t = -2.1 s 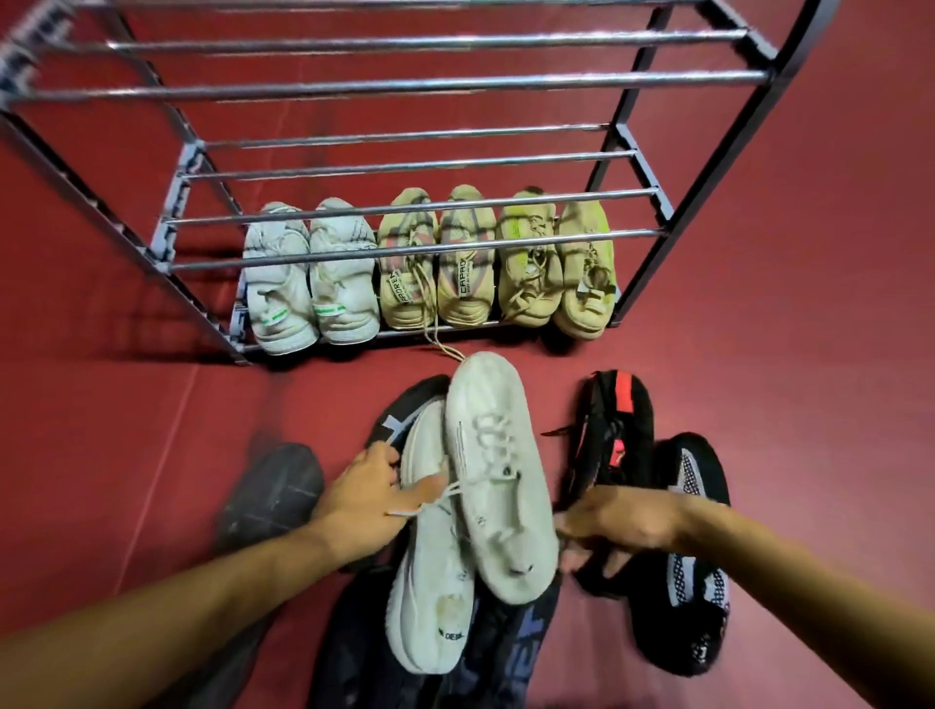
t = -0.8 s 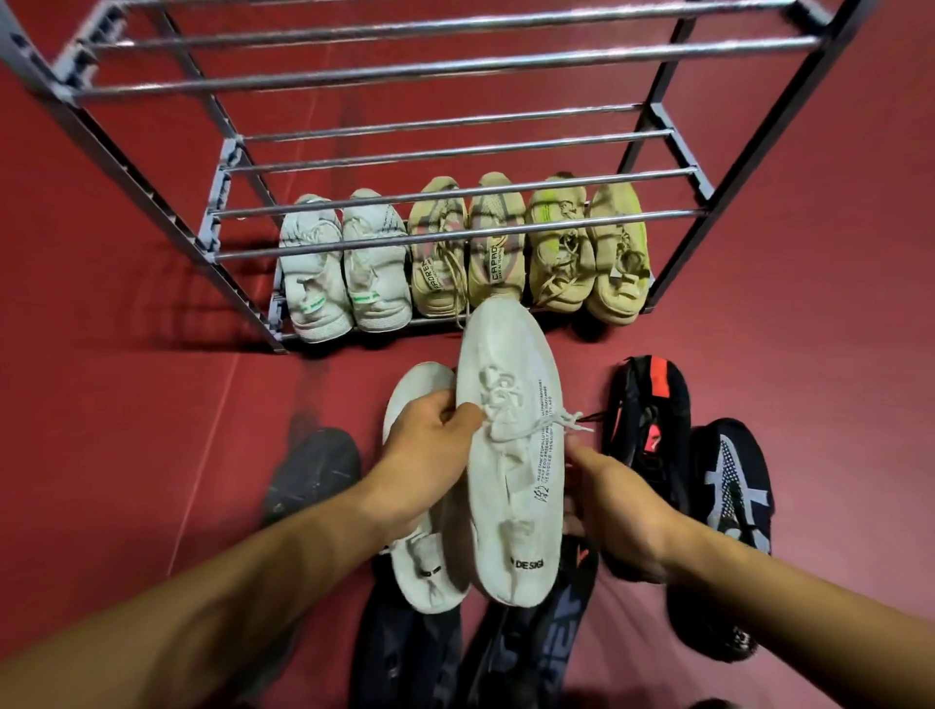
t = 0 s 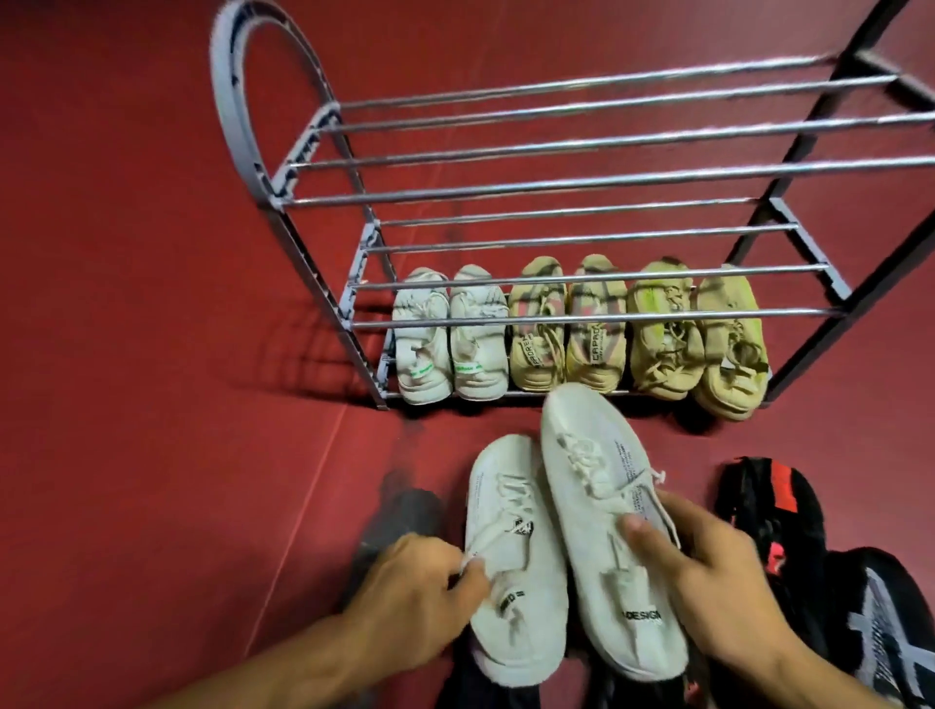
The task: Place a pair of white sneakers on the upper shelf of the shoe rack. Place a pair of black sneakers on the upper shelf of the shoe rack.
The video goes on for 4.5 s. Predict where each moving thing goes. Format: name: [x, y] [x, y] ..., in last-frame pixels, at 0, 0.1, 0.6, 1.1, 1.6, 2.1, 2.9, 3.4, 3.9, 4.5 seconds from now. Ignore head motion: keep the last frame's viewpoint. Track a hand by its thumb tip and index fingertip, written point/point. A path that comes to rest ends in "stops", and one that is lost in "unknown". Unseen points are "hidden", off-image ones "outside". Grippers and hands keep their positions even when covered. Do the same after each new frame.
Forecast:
white sneaker: [614, 526] [614, 456] [513, 260] [508, 252] [470, 245] [471, 257] stops
white sneaker: [514, 556] [497, 515] [431, 296] [423, 264] [395, 246] [394, 257] stops
black sneaker with red heel tab: outside outside outside outside outside outside outside outside outside [569, 667]
black sneaker with red heel tab: [774, 534] [774, 534] [774, 534] [774, 534] [774, 534] [774, 534] [774, 534] [774, 534] [774, 534] [776, 605]
black GEL sneaker with orange marks: [397, 534] [397, 534] [397, 534] [397, 534] [397, 534] [369, 622] [396, 536] stops
black GEL sneaker with orange marks: outside outside outside outside outside outside outside outside outside [646, 602]
left hand: [484, 560]/[420, 588] [466, 531]/[412, 554] [396, 295]/[360, 333] [462, 342]/[430, 283] [424, 296]/[391, 260] [457, 633]/[405, 503] [381, 521]/[363, 489] outside/[554, 668] [524, 580]/[540, 555] [557, 559]/[551, 510]
right hand: [630, 522]/[622, 501] [632, 459]/[621, 434] [518, 245]/[548, 259] [479, 317]/[502, 268] [452, 303]/[463, 261] [528, 465]/[522, 430] [542, 522]/[571, 563] [609, 538]/[639, 534] [653, 641]/[719, 652] [648, 571]/[700, 608]

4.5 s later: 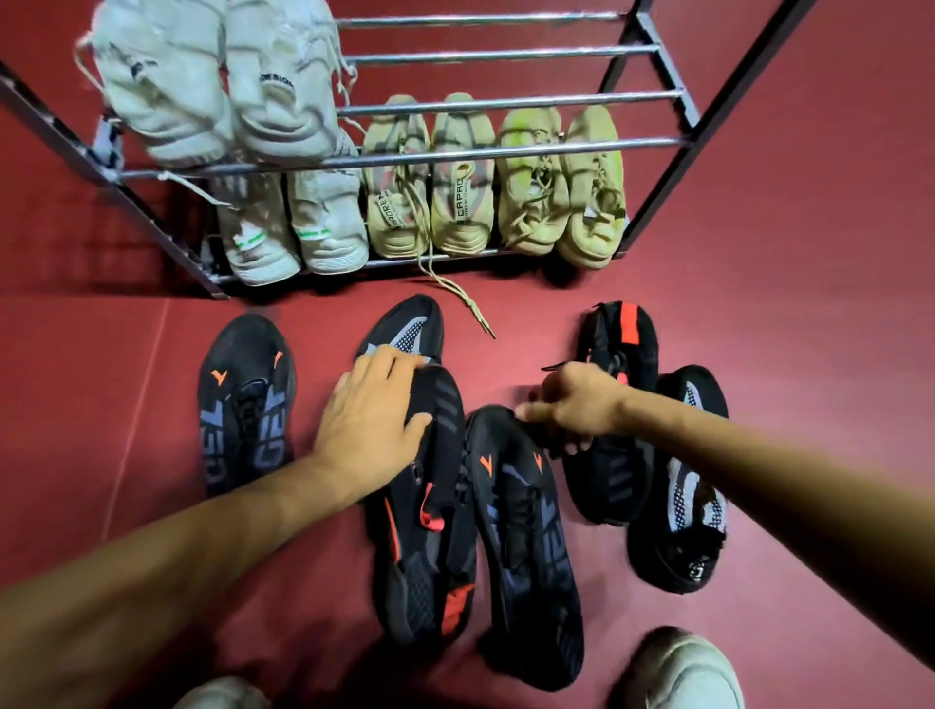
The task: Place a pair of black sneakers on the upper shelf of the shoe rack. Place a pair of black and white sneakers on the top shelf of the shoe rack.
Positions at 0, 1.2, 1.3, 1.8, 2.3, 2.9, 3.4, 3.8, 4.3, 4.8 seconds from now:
black sneaker with red heel tab: [427, 504] [427, 508] [429, 509] [431, 411] [408, 47] [452, 49] [499, 16] outside [552, 11] [547, 26]
black sneaker with red heel tab: [614, 412] [579, 387] [566, 439] [565, 397] [541, 50] [547, 31] [620, 33] [645, 18] stops
left hand: [429, 416]/[421, 372] [419, 444]/[354, 452] [435, 520]/[356, 496] [392, 482]/[370, 465] [391, 75]/[345, 150] [486, 134]/[416, 55] [553, 117]/[525, 104] [595, 112]/[539, 99] [583, 122]/[559, 84] [396, 336]/[358, 320]
right hand: [516, 412]/[560, 434] [604, 494]/[613, 524] [556, 534]/[583, 567] [590, 443]/[597, 474] [581, 103]/[593, 155] [534, 135]/[558, 35] [625, 171]/[648, 113] [643, 160]/[664, 111] [656, 144]/[674, 105] [526, 376]/[567, 380]

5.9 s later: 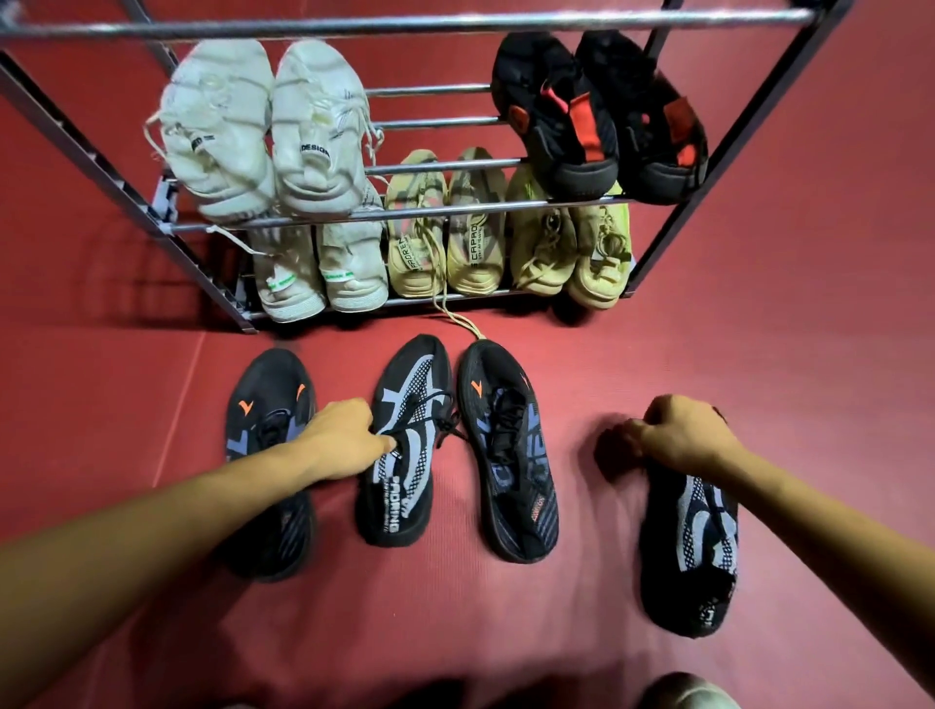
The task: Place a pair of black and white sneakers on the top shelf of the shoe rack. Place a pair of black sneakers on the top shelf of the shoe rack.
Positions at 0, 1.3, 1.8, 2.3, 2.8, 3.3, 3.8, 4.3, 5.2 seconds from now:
black and white patterned sneaker: [405, 441] [403, 430] [399, 434] [390, 448] outside outside outside outside outside
black and white patterned sneaker: [692, 523] [550, 401] [473, 426] [481, 415] outside outside outside outside outside
black GEL sneaker with orange marks: [269, 460] [269, 460] [269, 460] [269, 460] [269, 460] [269, 460] [269, 460] [269, 460] [346, 440]
black GEL sneaker with orange marks: [507, 449] [507, 449] [507, 449] [507, 449] [507, 449] [507, 449] [507, 449] [507, 449] [489, 439]
left hand: [396, 442]/[367, 440] [361, 424]/[364, 429] [401, 458]/[366, 445] [374, 436]/[335, 463] outside outside outside outside [352, 442]/[347, 452]
right hand: [627, 424]/[658, 444] [549, 314]/[555, 323] [465, 365]/[494, 347] [500, 366]/[541, 391] outside outside [160, 1]/outside [191, 23]/outside [518, 444]/[523, 456]

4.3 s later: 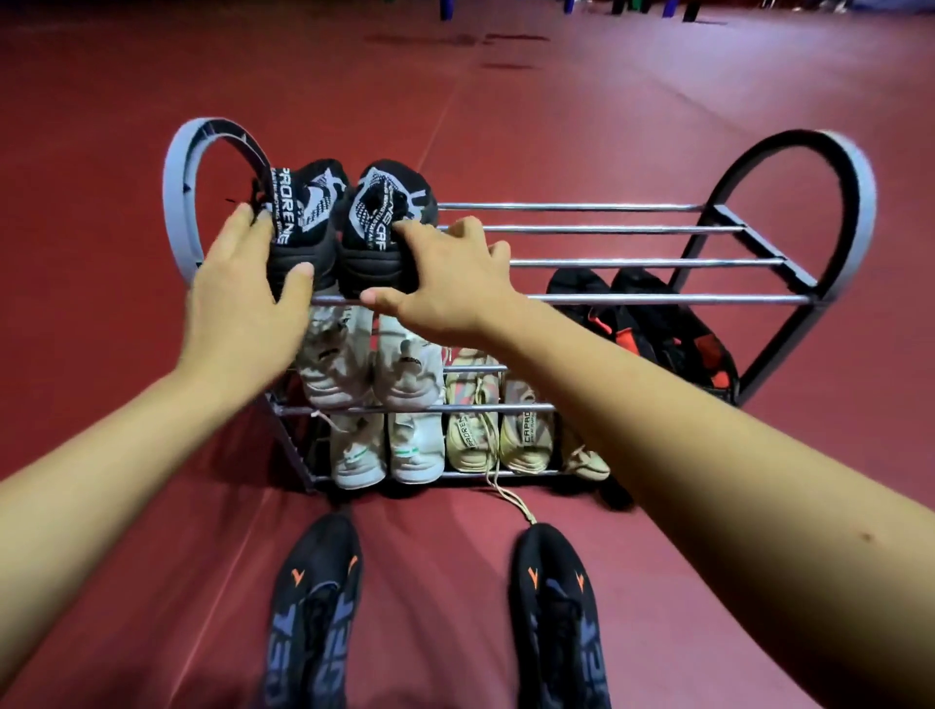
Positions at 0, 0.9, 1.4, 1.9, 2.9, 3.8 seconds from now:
black GEL sneaker with orange marks: [314, 617] [402, 627] [426, 649] [546, 411] [641, 249] [704, 204]
black GEL sneaker with orange marks: [560, 621] [542, 638] [514, 657] [748, 425] [737, 244] [794, 222]
left hand: [294, 264]/[274, 228] [404, 629]/[396, 640] [423, 666]/[400, 646] [511, 406]/[470, 438] [651, 342]/[589, 203] [691, 253]/[677, 238]
right hand: [359, 291]/[395, 228] [575, 648]/[581, 664] [544, 680]/[558, 691] [802, 412]/[812, 447] [717, 321]/[744, 269] [785, 295]/[816, 245]

